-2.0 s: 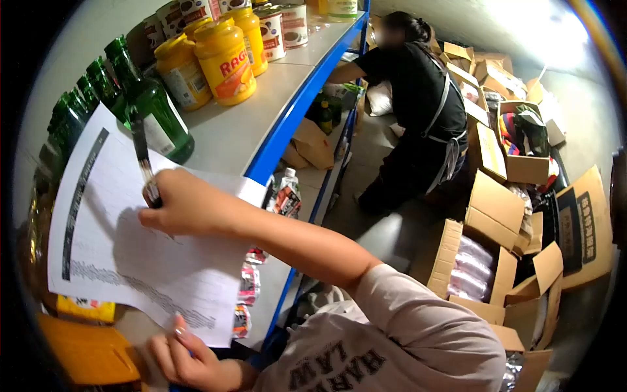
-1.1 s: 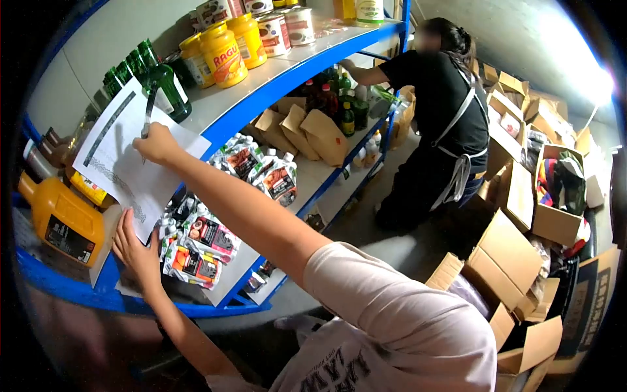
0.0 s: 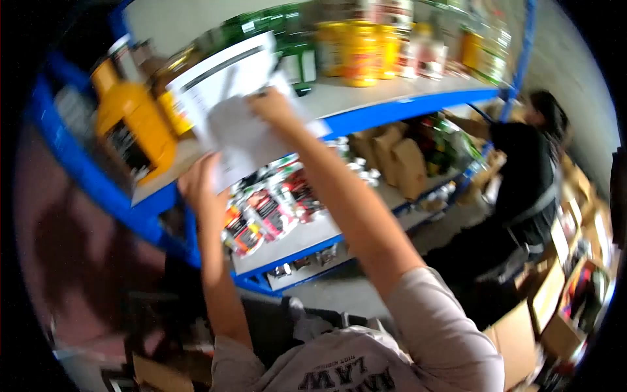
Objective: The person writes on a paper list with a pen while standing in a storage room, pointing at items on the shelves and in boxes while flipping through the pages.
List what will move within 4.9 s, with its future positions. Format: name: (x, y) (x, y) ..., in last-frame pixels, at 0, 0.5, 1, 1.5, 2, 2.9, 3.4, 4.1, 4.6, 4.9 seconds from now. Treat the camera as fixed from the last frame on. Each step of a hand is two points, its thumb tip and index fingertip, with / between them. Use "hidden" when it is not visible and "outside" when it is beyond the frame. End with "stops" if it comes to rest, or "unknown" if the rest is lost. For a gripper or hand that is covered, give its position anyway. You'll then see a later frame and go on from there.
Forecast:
printed white paper list: (240, 110) (226, 121) (227, 117) (234, 126) (234, 121) (234, 120) (233, 118) (239, 121) (243, 124) (231, 120)
black and clear pen: (269, 78) (249, 85) (268, 81) (265, 94) (263, 87) (263, 88) (263, 83) (280, 81) (422, 163) (411, 192)
left hand: (222, 179)/(217, 154) (211, 168)/(212, 154) (218, 158)/(217, 157) (214, 172)/(216, 168) (215, 159)/(215, 158) (215, 158)/(216, 154) (219, 152)/(218, 149) (227, 158)/(216, 156) (222, 163)/(222, 163) (208, 155)/(210, 159)
right hand: (243, 100)/(255, 107) (226, 108)/(248, 116) (251, 108)/(260, 103) (251, 117)/(254, 114) (253, 111)/(249, 106) (253, 111)/(250, 108) (251, 108)/(258, 104) (284, 72)/(278, 75) (426, 171)/(419, 175) (420, 203)/(414, 200)

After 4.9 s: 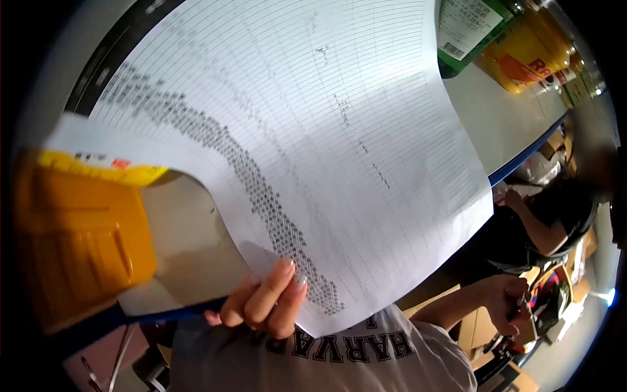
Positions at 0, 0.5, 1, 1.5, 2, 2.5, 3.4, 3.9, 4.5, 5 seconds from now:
printed white paper list: (318, 132) (343, 131) (341, 135) (322, 149) (323, 158) (311, 159) (327, 133) (327, 138) (325, 141) (327, 134)
black and clear pen: (521, 304) (497, 290) (379, 314) (351, 310) (462, 273) (472, 164) (487, 132) (482, 137) (486, 135) (486, 133)
left hand: (306, 291)/(303, 285) (319, 279)/(311, 274) (329, 295)/(313, 272) (319, 289)/(312, 276) (312, 304)/(305, 282) (304, 301)/(303, 292) (313, 289)/(309, 281) (314, 302)/(311, 287) (317, 291)/(309, 285) (322, 286)/(312, 280)
right hand: (523, 334)/(519, 314) (511, 306)/(515, 283) (356, 293)/(365, 294) (339, 297)/(341, 295) (472, 302)/(479, 257) (432, 120)/(432, 171) (417, 128)/(457, 158) (419, 126)/(458, 156) (420, 128)/(456, 160) (419, 129)/(439, 150)

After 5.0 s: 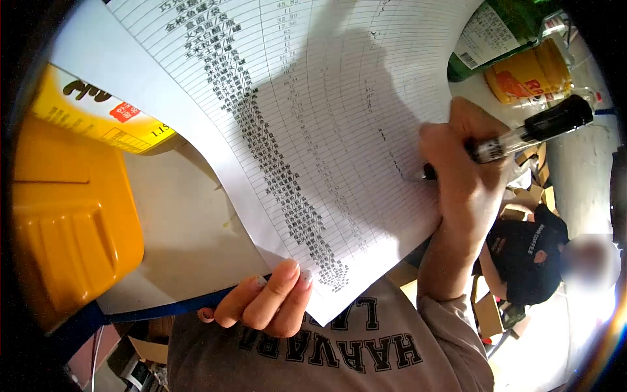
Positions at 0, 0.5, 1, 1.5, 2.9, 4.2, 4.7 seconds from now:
printed white paper list: (333, 122) (327, 136) (335, 128) (343, 82) (345, 368) outside outside
black and clear pen: (500, 147) (508, 144) (524, 167) (515, 175) (389, 354) outside outside
left hand: (322, 289)/(310, 283) (325, 295)/(301, 294) (320, 305)/(294, 299) (320, 283)/(317, 282) outside outside outside
right hand: (435, 132)/(450, 155) (489, 112)/(497, 116) (543, 138)/(537, 151) (471, 154)/(439, 170) (388, 348)/(387, 344) outside outside

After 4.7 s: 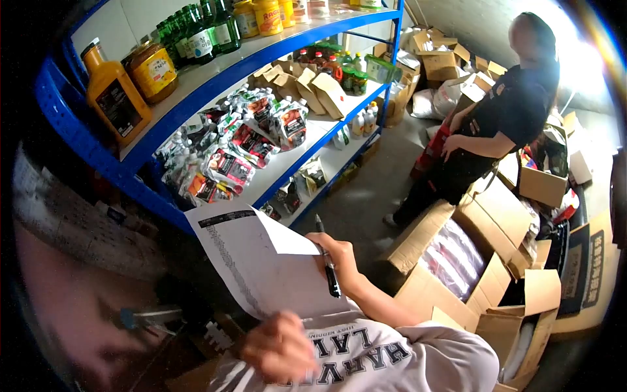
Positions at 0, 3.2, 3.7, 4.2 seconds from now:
printed white paper list: (272, 265) hidden (222, 120) (244, 136)
black and clear pen: (328, 259) hidden (294, 109) (334, 130)

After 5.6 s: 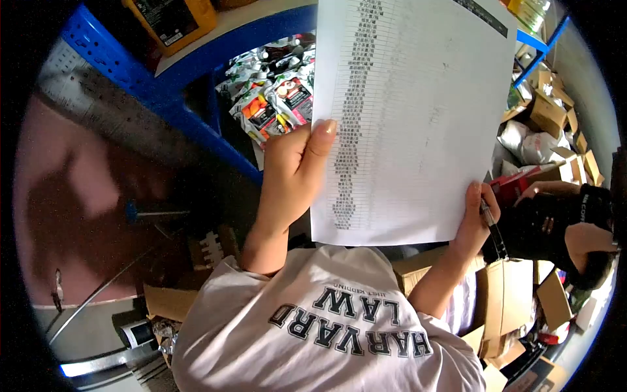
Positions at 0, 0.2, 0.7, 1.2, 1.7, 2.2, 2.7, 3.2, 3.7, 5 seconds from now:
printed white paper list: (411, 113) (377, 100) (362, 93) (344, 81) (354, 58) (304, 88) (286, 103) (282, 111) (282, 155) (421, 347)
black and clear pen: (491, 225) (478, 216) (475, 198) (457, 160) (432, 190) (331, 232) (309, 253) (311, 280) (285, 296) (325, 384)
left hand: (329, 126)/(319, 157) (290, 115)/(286, 147) (280, 120)/(281, 152) (288, 116)/(288, 133) (282, 81)/(281, 105) (235, 107)/(231, 125) (229, 120)/(236, 130) (226, 120)/(234, 134) (222, 138)/(224, 152) (320, 311)/(321, 296)
right hand: (475, 183)/(467, 193) (457, 169)/(449, 183) (449, 155)/(442, 170) (428, 132)/(425, 143) (408, 153)/(408, 162) (321, 187)/(328, 208) (303, 216)/(305, 226) (280, 241)/(299, 226) (273, 265)/(280, 256) (339, 368)/(343, 366)

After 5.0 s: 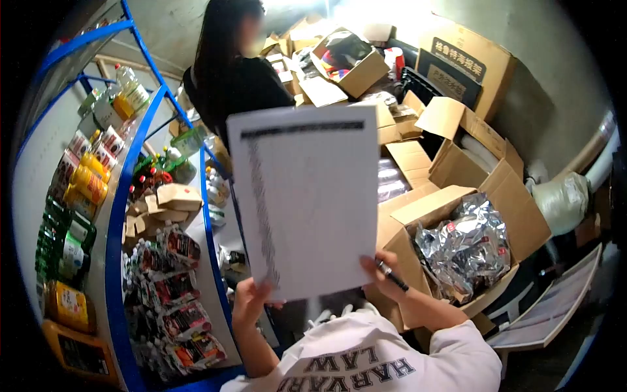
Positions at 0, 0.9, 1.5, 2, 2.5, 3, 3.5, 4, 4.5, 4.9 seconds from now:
printed white paper list: (309, 201) (365, 144) (434, 172) (445, 189) (422, 194) (411, 202) (403, 204) (403, 201) (455, 193) (429, 203)
black and clear pen: (390, 274) (441, 209) (487, 230) (494, 242) (484, 235) (484, 234) (477, 237) (478, 236) (504, 241) (489, 238)
left hand: (264, 279)/(273, 284) (328, 217)/(333, 233) (402, 210)/(404, 222) (416, 218)/(418, 229) (422, 236)/(422, 256) (432, 254)/(424, 269) (423, 252)/(415, 270) (416, 254)/(411, 271) (425, 267)/(423, 274) (462, 331)/(482, 339)
right hand: (366, 266)/(360, 262) (419, 191)/(416, 197) (469, 213)/(469, 211) (478, 225)/(479, 224) (467, 223)/(465, 221) (467, 227)/(463, 223) (461, 229)/(454, 226) (459, 224)/(454, 218) (486, 237)/(490, 228) (474, 227)/(473, 223)

